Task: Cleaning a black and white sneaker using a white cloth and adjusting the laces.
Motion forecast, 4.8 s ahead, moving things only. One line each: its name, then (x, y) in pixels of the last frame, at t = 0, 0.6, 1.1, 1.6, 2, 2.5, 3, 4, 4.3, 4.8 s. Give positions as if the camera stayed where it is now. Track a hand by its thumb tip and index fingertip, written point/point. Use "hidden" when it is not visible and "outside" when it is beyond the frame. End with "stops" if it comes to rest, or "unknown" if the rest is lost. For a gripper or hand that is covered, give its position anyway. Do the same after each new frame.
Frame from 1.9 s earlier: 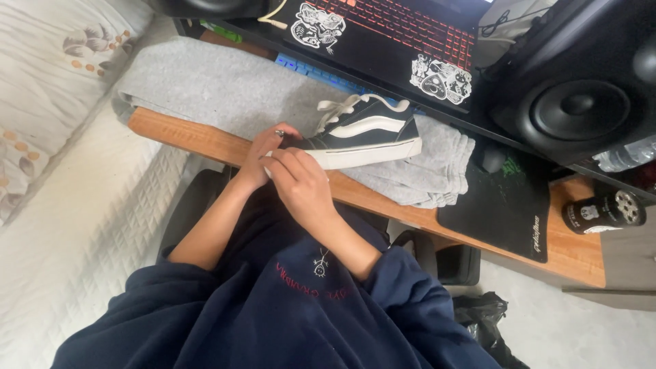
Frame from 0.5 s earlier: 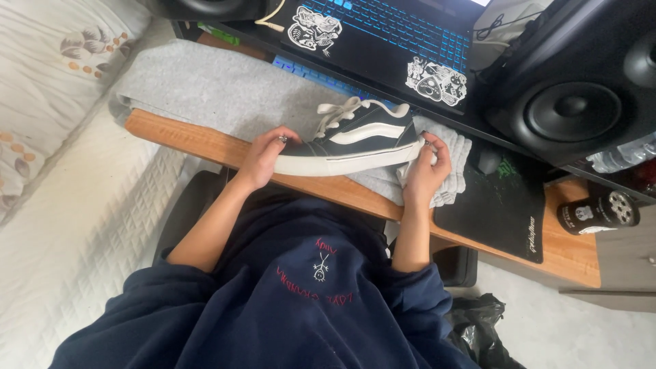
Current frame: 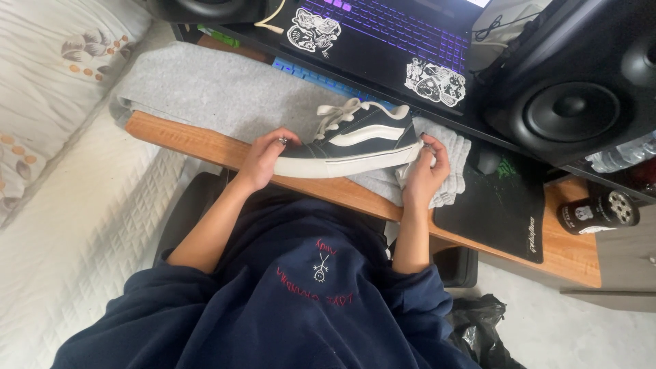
white cleaning cloth: (414, 164) (414, 164) (392, 157) (362, 163) (400, 118) (410, 112) (325, 140) (425, 138) (428, 147) (426, 146)
right hand: (423, 152)/(421, 137) (423, 153)/(421, 138) (393, 149)/(385, 138) (364, 173)/(357, 155) (398, 137)/(405, 113) (417, 131)/(415, 107) (340, 155)/(327, 139) (423, 151)/(426, 134) (425, 156)/(428, 139) (425, 164)/(424, 141)

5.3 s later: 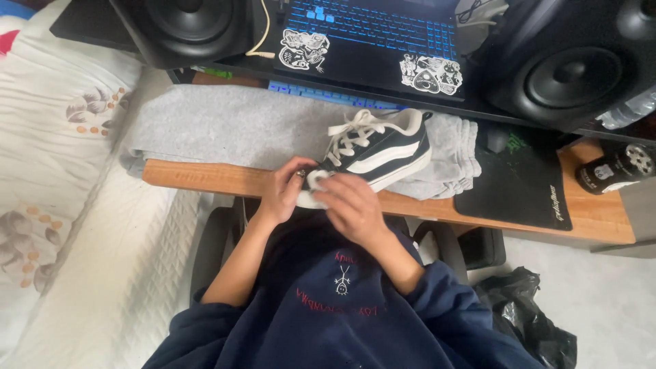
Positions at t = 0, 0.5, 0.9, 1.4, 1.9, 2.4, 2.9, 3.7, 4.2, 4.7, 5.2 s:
black and white sneaker: (371, 157) (364, 164) (362, 165) (356, 163) (356, 180) (313, 153) (303, 148) (312, 152) (329, 142) (336, 139) (336, 137)
white cleaning cloth: (316, 186) (436, 162) (414, 161) (368, 175) (385, 212) (323, 224) (355, 142) (337, 161) (381, 136) (374, 181) (358, 170)
left hand: (301, 174)/(317, 164) (304, 177)/(316, 164) (310, 179)/(316, 162) (375, 142)/(383, 133) (396, 182)/(382, 161) (347, 123)/(312, 122) (311, 104)/(289, 116) (338, 140)/(307, 133) (333, 118)/(316, 121) (331, 115)/(316, 117) (333, 111)/(314, 113)
right hand: (324, 202)/(315, 193) (437, 164)/(466, 153) (414, 177)/(428, 138) (364, 189)/(369, 168) (386, 229)/(389, 210) (332, 225)/(324, 209) (368, 137)/(369, 127) (339, 165)/(336, 151) (390, 147)/(387, 132) (386, 190)/(386, 188) (360, 185)/(357, 177)

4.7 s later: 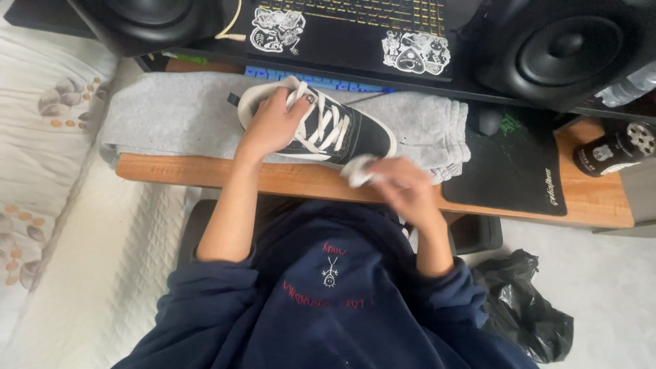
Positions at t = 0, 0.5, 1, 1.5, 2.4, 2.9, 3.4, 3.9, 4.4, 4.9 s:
black and white sneaker: (318, 126) (318, 123) (315, 122) (335, 126) (359, 153) (356, 143) (345, 141) (354, 140) (357, 140) (348, 145)
white cleaning cloth: (358, 170) (341, 158) (369, 147) (360, 151) (315, 150) (333, 144) (419, 140) (345, 152) (285, 132) (357, 134)
left hand: (310, 101)/(296, 103) (312, 96)/(295, 98) (280, 148)/(273, 111) (325, 143)/(300, 134) (295, 141)/(288, 119) (299, 146)/(288, 116) (297, 146)/(289, 117) (298, 144)/(289, 116) (273, 132)/(286, 114) (276, 133)/(287, 116)
right hand: (371, 179)/(370, 177) (344, 174)/(340, 166) (369, 157)/(369, 144) (359, 163)/(359, 154) (312, 178)/(302, 172) (327, 174)/(323, 163) (426, 152)/(420, 135) (339, 178)/(328, 171) (287, 161)/(270, 149) (368, 143)/(358, 136)

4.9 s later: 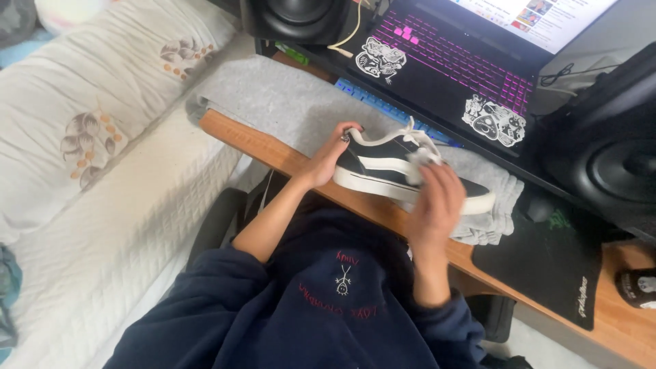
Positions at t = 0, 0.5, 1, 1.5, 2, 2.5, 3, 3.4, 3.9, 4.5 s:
black and white sneaker: (405, 172) (418, 168) (409, 169) (413, 168) (411, 162) (415, 163) (411, 165) (414, 161) (414, 163) (412, 157)
white cleaning cloth: (420, 164) (501, 188) (493, 187) (398, 176) (500, 179) (480, 195) (463, 180) (370, 161) (380, 162) (477, 197)
left hand: (348, 138)/(361, 128) (363, 157)/(363, 128) (363, 157)/(360, 128) (364, 155)/(361, 127) (362, 154)/(358, 127) (362, 155)/(360, 128) (361, 154)/(360, 128) (359, 152)/(362, 128) (352, 141)/(360, 127) (351, 139)/(354, 125)
right hand: (427, 175)/(421, 166) (508, 196)/(517, 179) (499, 197)/(506, 180) (383, 195)/(377, 187) (496, 196)/(505, 180) (489, 188)/(490, 172) (461, 189)/(455, 174) (356, 181)/(348, 173) (384, 180)/(373, 172) (484, 189)/(492, 172)

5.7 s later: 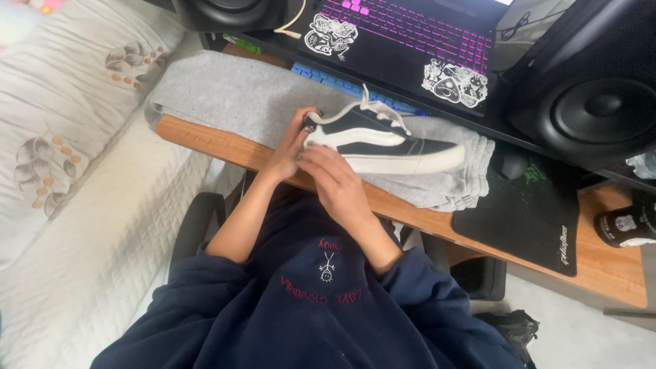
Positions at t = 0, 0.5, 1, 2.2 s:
black and white sneaker: (381, 142) (375, 141) (378, 141) (376, 163)
white cleaning cloth: (314, 142) (388, 124) (347, 155) (470, 150)
left hand: (309, 127)/(320, 114) (312, 127)/(319, 113) (310, 127)/(318, 113) (331, 179)/(317, 138)
right hand: (311, 166)/(297, 161) (391, 143)/(386, 131) (357, 164)/(345, 155) (468, 161)/(477, 151)

